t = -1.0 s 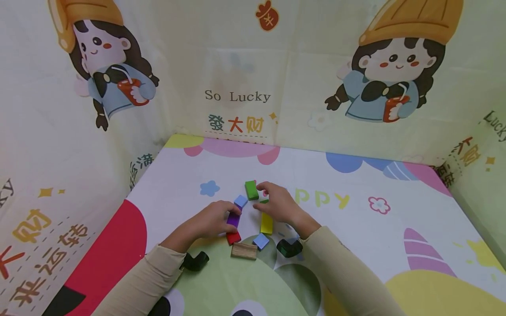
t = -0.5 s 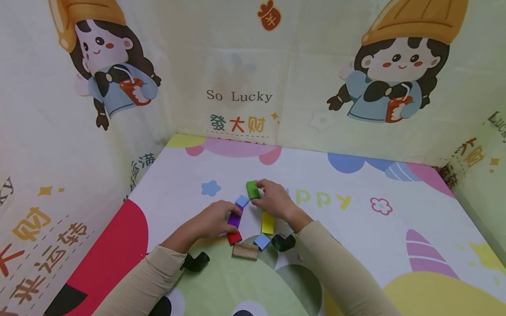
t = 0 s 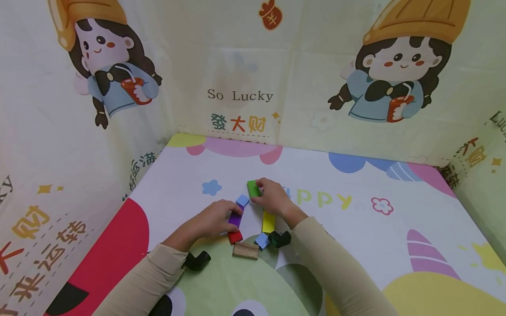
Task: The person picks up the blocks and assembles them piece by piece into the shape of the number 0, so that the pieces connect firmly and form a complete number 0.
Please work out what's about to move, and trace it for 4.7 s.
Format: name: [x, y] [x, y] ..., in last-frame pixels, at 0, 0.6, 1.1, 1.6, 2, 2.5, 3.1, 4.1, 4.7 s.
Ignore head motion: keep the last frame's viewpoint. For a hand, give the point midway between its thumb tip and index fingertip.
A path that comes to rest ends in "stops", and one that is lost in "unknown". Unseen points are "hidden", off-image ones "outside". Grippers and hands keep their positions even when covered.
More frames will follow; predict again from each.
right hand: [253, 192] [253, 189] [258, 188] [259, 185] [256, 184] [255, 183] [257, 185] [253, 191] [253, 193]

